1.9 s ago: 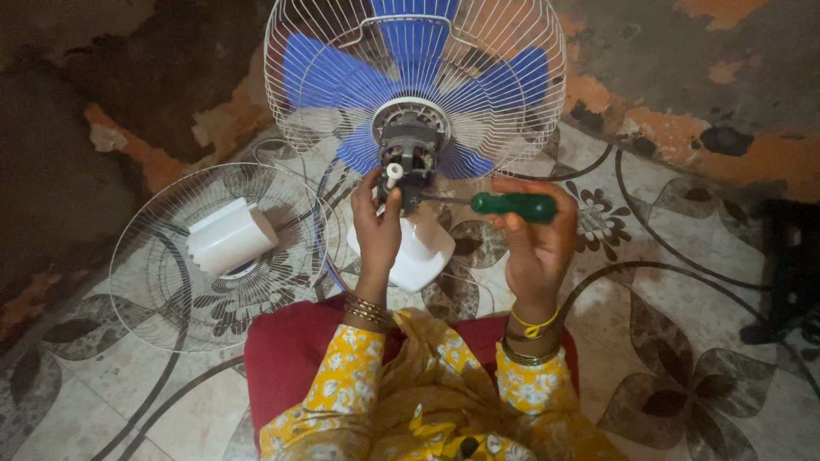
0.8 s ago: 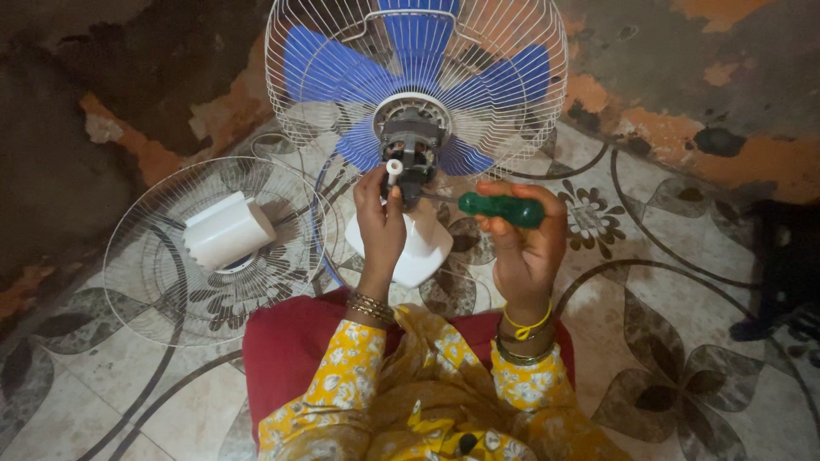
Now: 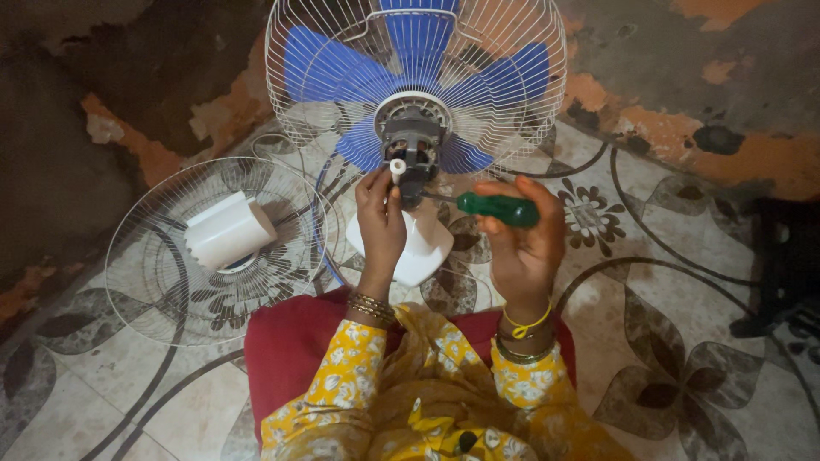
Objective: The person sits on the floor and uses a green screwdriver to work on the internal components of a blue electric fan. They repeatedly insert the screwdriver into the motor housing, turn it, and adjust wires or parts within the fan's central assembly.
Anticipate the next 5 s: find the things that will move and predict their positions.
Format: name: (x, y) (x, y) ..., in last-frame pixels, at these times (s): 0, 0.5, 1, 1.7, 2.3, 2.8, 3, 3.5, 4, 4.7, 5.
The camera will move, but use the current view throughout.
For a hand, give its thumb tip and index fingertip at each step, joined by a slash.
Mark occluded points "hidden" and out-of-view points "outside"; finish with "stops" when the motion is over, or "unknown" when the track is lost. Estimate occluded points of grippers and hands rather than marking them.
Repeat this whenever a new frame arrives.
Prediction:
green-handled screwdriver: (478, 205) (472, 206) (473, 219) (467, 219) (468, 229) (468, 220) (470, 218) (487, 231) (501, 239) (513, 246) (513, 241)
left hand: (395, 189)/(391, 170) (393, 201)/(369, 165) (466, 226)/(457, 195) (460, 231)/(456, 194) (462, 231)/(456, 206) (457, 224)/(450, 199) (456, 220)/(457, 189) (484, 242)/(496, 212) (504, 253)/(521, 227) (505, 259)/(526, 239) (507, 249)/(523, 233)
right hand: (489, 217)/(521, 178) (482, 223)/(510, 172) (467, 230)/(490, 196) (467, 249)/(478, 206) (459, 255)/(471, 213) (479, 252)/(476, 195) (479, 238)/(473, 202) (487, 234)/(498, 193) (488, 254)/(503, 199) (495, 259)/(507, 220) (502, 240)/(509, 216)

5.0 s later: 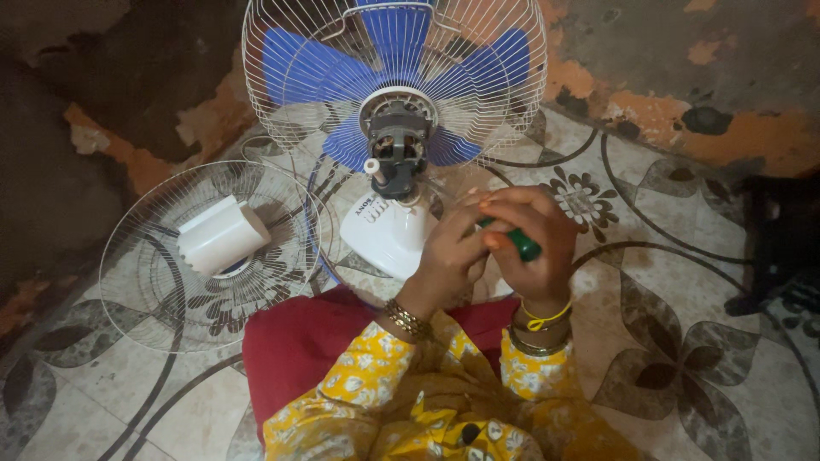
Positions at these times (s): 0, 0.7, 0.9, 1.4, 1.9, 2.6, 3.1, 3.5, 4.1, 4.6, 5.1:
green-handled screwdriver: (496, 229) (486, 222) (482, 219) (466, 218) (462, 218) (455, 213) (464, 211) (458, 204) (487, 193) (483, 193) (471, 199)
left hand: (492, 238)/(506, 221) (484, 229)/(490, 215) (476, 232)/(483, 214) (463, 229)/(467, 212) (464, 227)/(451, 202) (407, 194)/(370, 159) (410, 194)/(377, 153) (403, 196)/(375, 143) (402, 200)/(382, 147) (404, 200)/(384, 147) (407, 204)/(377, 151)
right hand: (482, 229)/(489, 204) (471, 223)/(477, 199) (463, 216)/(470, 197) (448, 213)/(455, 193) (450, 213)/(459, 188) (455, 208)/(462, 192) (461, 206)/(472, 190) (452, 214)/(469, 188) (494, 200)/(530, 173) (490, 199)/(527, 172) (496, 217)/(514, 171)

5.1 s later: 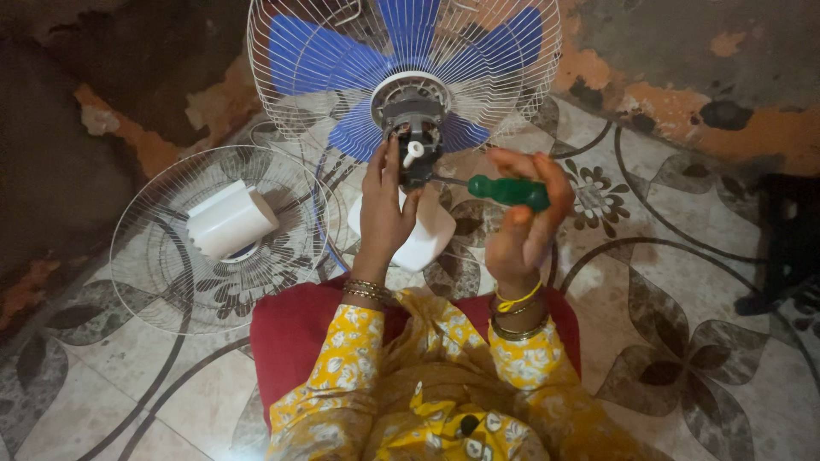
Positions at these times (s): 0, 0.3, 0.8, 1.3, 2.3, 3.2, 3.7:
green-handled screwdriver: (491, 188) (489, 190) (483, 189) (496, 207) (493, 214) (498, 231) (510, 220)
left hand: (419, 193)/(390, 138) (419, 189)/(384, 144) (409, 191)/(376, 145) (418, 187)/(418, 174) (493, 228)/(484, 205) (501, 237)/(492, 204) (495, 230)/(492, 197)
right hand: (516, 208)/(536, 161) (496, 197)/(523, 174) (510, 207)/(523, 155) (488, 219)/(526, 181) (519, 249)/(502, 191) (483, 250)/(506, 211) (512, 246)/(517, 202)

